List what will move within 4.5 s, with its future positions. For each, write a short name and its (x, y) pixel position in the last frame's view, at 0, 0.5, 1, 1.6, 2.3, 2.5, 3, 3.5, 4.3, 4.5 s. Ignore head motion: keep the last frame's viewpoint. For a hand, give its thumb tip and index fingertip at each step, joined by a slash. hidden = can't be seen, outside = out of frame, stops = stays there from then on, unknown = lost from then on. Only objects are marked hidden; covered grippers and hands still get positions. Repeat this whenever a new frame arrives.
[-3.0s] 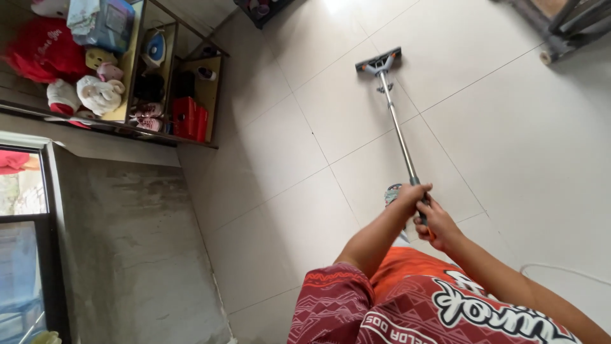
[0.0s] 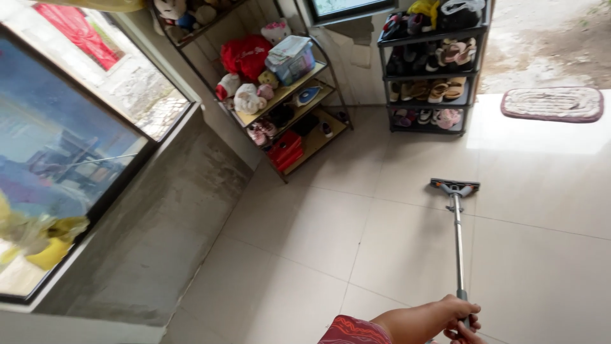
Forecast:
sponge mop with metal handle: (458, 244) outside outside outside (417, 212) (423, 194) (375, 255) outside (341, 238) (350, 217)
left hand: (481, 307)/(477, 316) outside outside outside (416, 274)/(416, 281) (424, 253)/(424, 259) outside outside (314, 328)/(319, 335) (335, 300)/(339, 307)

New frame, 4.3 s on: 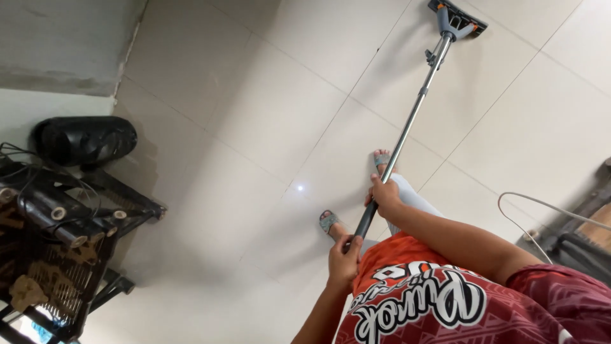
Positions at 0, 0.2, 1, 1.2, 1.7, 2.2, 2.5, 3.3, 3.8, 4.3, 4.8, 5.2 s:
sponge mop with metal handle: (415, 110) (442, 76) (348, 203) (320, 232) (332, 164) (378, 35) (403, 13) (365, 199) (407, 173) (571, 75) (537, 109) (438, 196)
left hand: (360, 236)/(362, 239) (392, 208)/(391, 210) (293, 326)/(292, 315) outside/(267, 342) (299, 279)/(293, 262) (350, 167)/(340, 161) (400, 153)/(384, 146) (306, 259)/(315, 273) (341, 258)/(336, 254) (509, 186)/(494, 188) (471, 204)/(465, 205) (353, 283)/(349, 278)
right hand: (374, 175)/(375, 181) (402, 144)/(401, 155) (307, 246)/(307, 252) (284, 284)/(285, 283) (306, 218)/(309, 221) (354, 109)/(356, 118) (383, 86)/(388, 94) (327, 217)/(345, 214) (356, 218)/(348, 221) (514, 141)/(497, 148) (472, 166)/(461, 170) (355, 236)/(352, 241)

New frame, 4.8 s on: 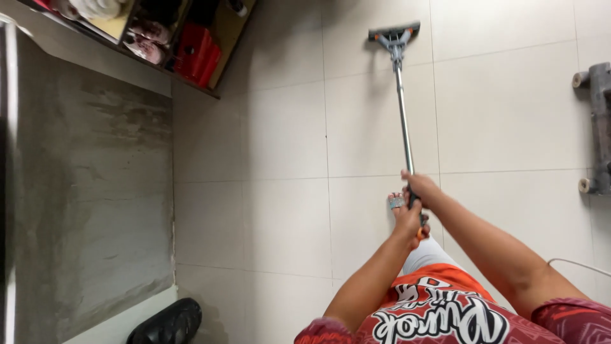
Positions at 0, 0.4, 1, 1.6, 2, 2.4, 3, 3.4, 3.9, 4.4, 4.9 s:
sponge mop with metal handle: (402, 113) (381, 209) (369, 262) (425, 74) (437, 33) (436, 134) (423, 249) (444, 182) (479, 43) (502, 15) (485, 149)
left hand: (417, 198)/(419, 200) (370, 320)/(369, 319) outside (444, 163)/(433, 163) (462, 120)/(446, 122) (439, 257)/(422, 244) outside (431, 305)/(417, 299) (501, 152)/(481, 146) (537, 117)/(505, 114) (475, 275)/(447, 260)
right hand: (402, 171)/(402, 178) (357, 278)/(360, 284) outside (420, 132)/(423, 145) (431, 100)/(435, 106) (412, 211)/(414, 217) (394, 332)/(398, 336) (415, 260)/(414, 262) (460, 125)/(461, 125) (484, 98)/(486, 98) (430, 220)/(434, 221)

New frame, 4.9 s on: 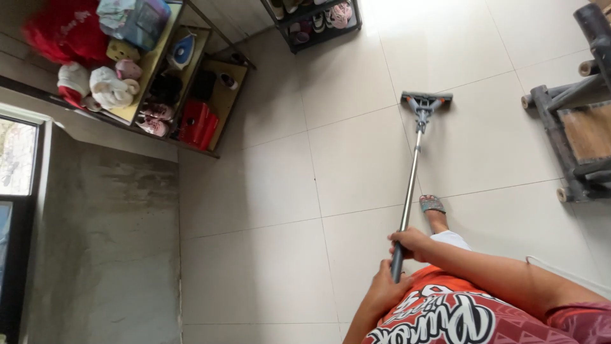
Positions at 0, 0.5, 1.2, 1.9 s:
sponge mop with metal handle: (414, 166) (403, 178) (441, 63) (481, 54)
left hand: (414, 274)/(397, 267) (394, 281)/(384, 277) (453, 145)/(438, 146) (470, 135)/(464, 124)
right hand: (389, 236)/(393, 237) (380, 243)/(384, 247) (430, 129)/(434, 135) (489, 121)/(486, 129)

